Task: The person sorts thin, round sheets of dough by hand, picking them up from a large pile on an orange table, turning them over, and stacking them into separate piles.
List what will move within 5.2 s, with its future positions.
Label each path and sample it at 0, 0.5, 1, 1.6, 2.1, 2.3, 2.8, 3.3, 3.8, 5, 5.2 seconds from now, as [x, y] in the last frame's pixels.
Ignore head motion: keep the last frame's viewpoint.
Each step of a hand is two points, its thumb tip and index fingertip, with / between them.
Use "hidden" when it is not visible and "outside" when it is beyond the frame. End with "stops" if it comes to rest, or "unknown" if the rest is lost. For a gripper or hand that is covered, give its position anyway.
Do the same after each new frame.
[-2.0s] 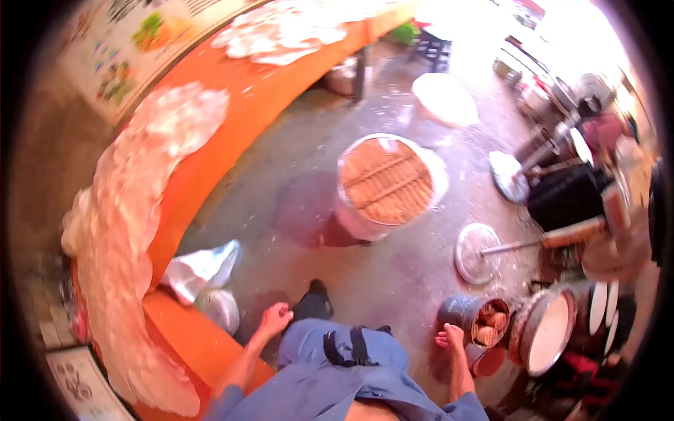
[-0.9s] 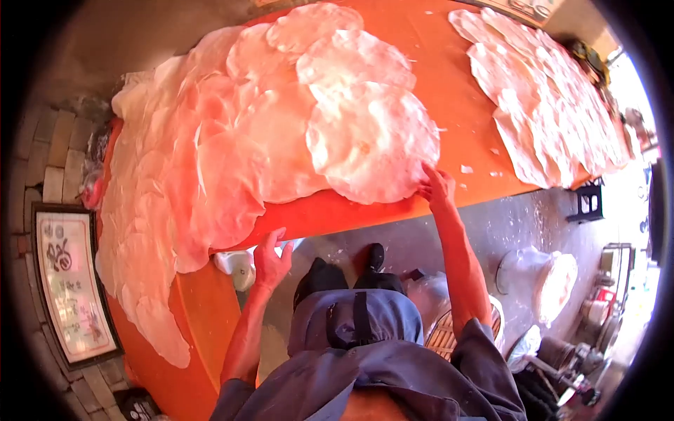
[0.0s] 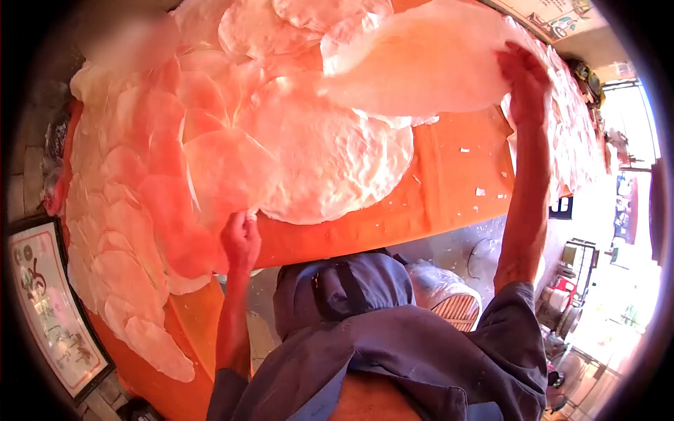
thin round dough sheet: [421, 61] [386, 64] hidden hidden hidden hidden hidden hidden hidden hidden hidden
thin round dough sheet: [230, 179] [309, 179] [387, 74] [390, 89] [503, 97] [437, 86] [440, 103] [440, 103] hidden hidden hidden
thin round dough sheet: [332, 153] [332, 153] [332, 153] [327, 144] [353, 158] [357, 169] [386, 189] [326, 166] [495, 107] [432, 106] [432, 106]
left hand: [251, 218]/[251, 212] [371, 209]/[370, 197] [314, 176]/[306, 165] [326, 201]/[325, 197] [342, 212]/[340, 210] [349, 227]/[342, 228] [358, 264]/[343, 227] [290, 208]/[282, 188] [238, 176]/[231, 159] [298, 193]/[292, 168] [291, 194]/[287, 171]
right hand: [504, 57]/[504, 43] [362, 165]/[352, 153] [446, 88]/[440, 91] [438, 90]/[440, 92] [452, 63]/[456, 46] [423, 144]/[436, 125] [390, 191]/[382, 184] [372, 173]/[357, 187] [573, 113]/[563, 108] [385, 185]/[396, 180] [395, 174]/[395, 181]

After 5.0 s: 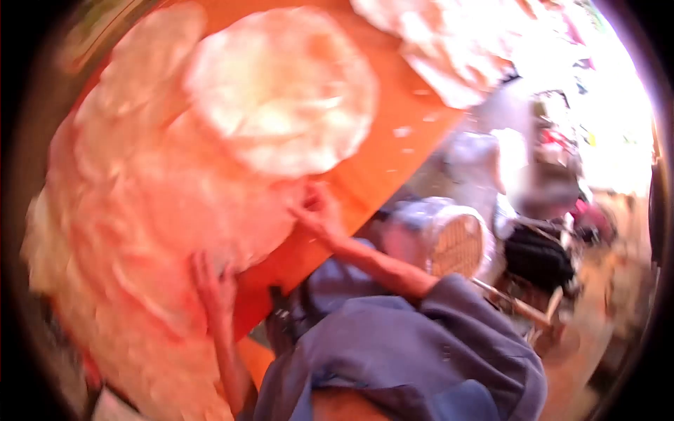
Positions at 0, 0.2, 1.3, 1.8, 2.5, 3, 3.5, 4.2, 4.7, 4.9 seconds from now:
thin round dough sheet: [226, 205] [217, 207] outside [227, 189] [254, 108] [251, 119] [252, 145] hidden hidden hidden
thin round dough sheet: hidden hidden [168, 238] [194, 235] [220, 231] [208, 265] [147, 331] [209, 228] [221, 176] [221, 176]
left hand: [227, 265]/[207, 250] [224, 270]/[205, 256] [197, 276]/[200, 261] [185, 263]/[195, 235] [210, 293]/[212, 292] [182, 309]/[183, 302] [105, 351]/[89, 323] [220, 303]/[219, 293] [193, 298]/[178, 292] [179, 312]/[175, 307]
right hand: [291, 208]/[300, 191] [290, 193]/[299, 195] [216, 158]/[218, 136] [240, 256]/[246, 253] outside [269, 153]/[270, 151] [227, 251]/[231, 265] [233, 155]/[221, 111] [154, 171]/[144, 149] [150, 172]/[153, 156]

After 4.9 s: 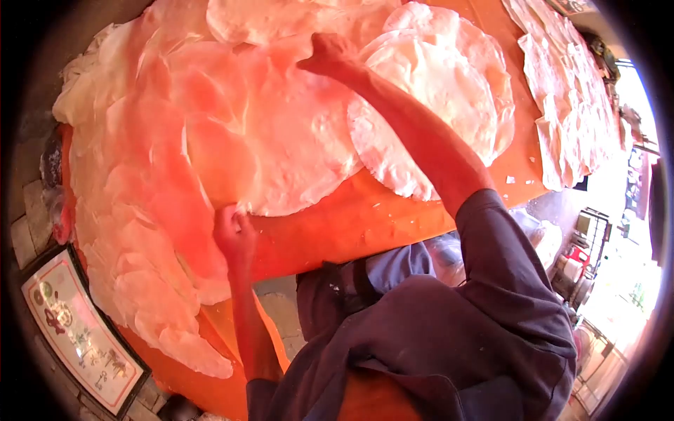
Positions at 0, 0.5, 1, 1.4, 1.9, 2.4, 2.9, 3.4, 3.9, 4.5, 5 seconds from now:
thin round dough sheet: [423, 111] [423, 111] [423, 111] [424, 118] [424, 125] [425, 132] [415, 143] [404, 154] [396, 150] [397, 156] [405, 158]
thin round dough sheet: [295, 132] [295, 131] [365, 121] [436, 117] [446, 129] [537, 134] [429, 127] [485, 126] [413, 52] [398, 71] [398, 71]
thin round dough sheet: [219, 168] [195, 209] [223, 194] [247, 182] stops
left hand: [236, 215]/[236, 208] [187, 261]/[185, 248] unknown

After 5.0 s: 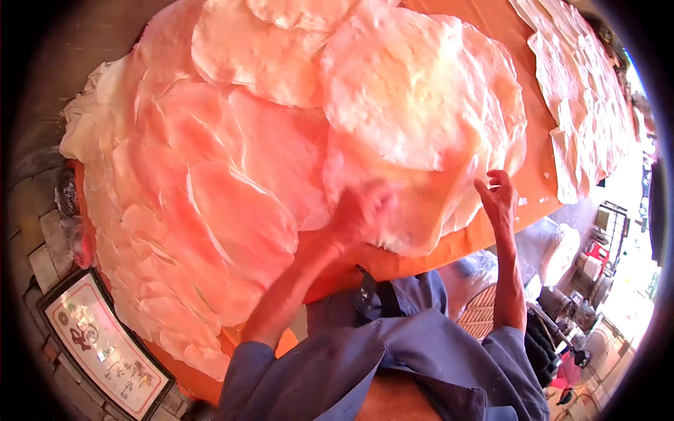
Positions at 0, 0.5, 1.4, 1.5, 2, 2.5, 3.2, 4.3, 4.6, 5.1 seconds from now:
thin round dough sheet: [261, 58] [271, 48] [245, 93] [249, 141] [238, 192] [243, 222] [397, 159] [375, 231] [375, 231] hidden
thin round dough sheet: hidden hidden hidden hidden hidden hidden hidden [240, 226] [473, 73] [437, 89]
thin round dough sheet: hidden hidden hidden hidden hidden hidden hidden hidden [202, 146] [206, 90]
left hand: [390, 196]/[395, 185] [280, 19]/[273, 25] [178, 148]/[178, 139] [196, 208]/[195, 201] [261, 272]/[260, 265] [207, 271]/[214, 266] [403, 247]/[406, 234] [287, 309]/[285, 298] [299, 290]/[298, 278] [280, 272]/[277, 263]
right hand: [476, 180]/[490, 172] [461, 189]/[480, 176] [448, 202]/[454, 186] [408, 214]/[414, 194] [253, 258]/[255, 245] [282, 212]/[279, 209] [531, 179]/[539, 175] [269, 233]/[267, 229] [563, 42]/[572, 27] [304, 79]/[293, 65]

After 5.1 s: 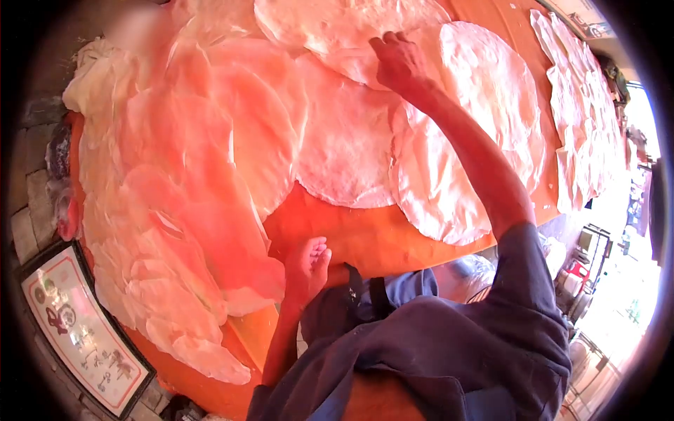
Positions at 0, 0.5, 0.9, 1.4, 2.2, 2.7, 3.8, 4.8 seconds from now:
thin round dough sheet: [348, 32] [399, 66] [444, 106] [444, 106] hidden hidden hidden hidden
thin round dough sheet: [345, 142] [345, 142] [345, 142] [343, 139] [435, 97] [466, 160] [466, 160] hidden
thin round dough sheet: hidden hidden hidden hidden hidden [266, 94] [252, 170] [550, 131]
thin round dough sheet: hidden hidden hidden hidden hidden [311, 35] [513, 80] [458, 173]

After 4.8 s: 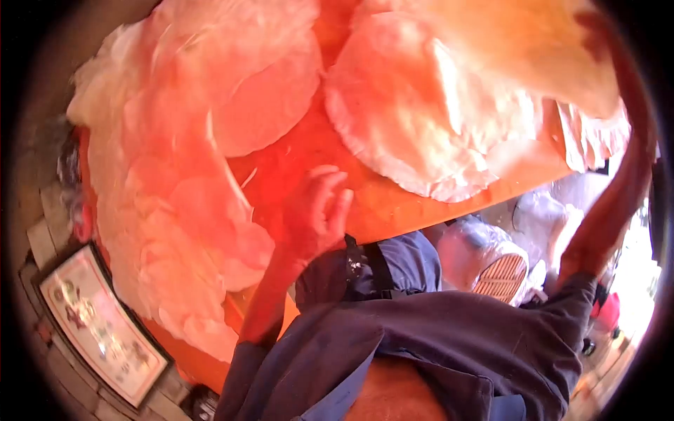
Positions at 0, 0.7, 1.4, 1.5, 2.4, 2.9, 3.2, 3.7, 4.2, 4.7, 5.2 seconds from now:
thin round dough sheet: [516, 47] [401, 99] [401, 99] [401, 99] hidden hidden hidden hidden hidden hidden hidden
thin round dough sheet: [205, 210] [205, 235] [229, 212] [230, 189] [433, 84] [433, 84] [433, 84] hidden hidden hidden hidden
thin round dough sheet: hidden hidden hidden [155, 223] [161, 161] [327, 88] outside [420, 38] [420, 38] hidden hidden
thin round dough sheet: hidden hidden hidden hidden [236, 34] [236, 34] [236, 34] [227, 40] [278, 4] [443, 31] [467, 104]
thin round dough sheet: hidden hidden hidden hidden hidden hidden hidden [159, 102] [167, 99] [202, 94] [262, 115]
left hand: [347, 196]/[340, 177] [253, 231]/[229, 220] [271, 241]/[266, 229] [260, 243]/[252, 228] [177, 186]/[170, 170] [283, 178]/[273, 154] [208, 114]/[191, 101] [189, 116]/[187, 113] [182, 131]/[182, 114] [182, 120]/[185, 97] [224, 147]/[233, 123]
right hand: [569, 29]/[558, 13] [221, 193]/[228, 185] [257, 194]/[250, 184] [253, 178]/[246, 170] [362, 154]/[365, 138] [400, 48]/[389, 29] outside [293, 27]/[300, 36] outside [507, 57]/[490, 19] unknown

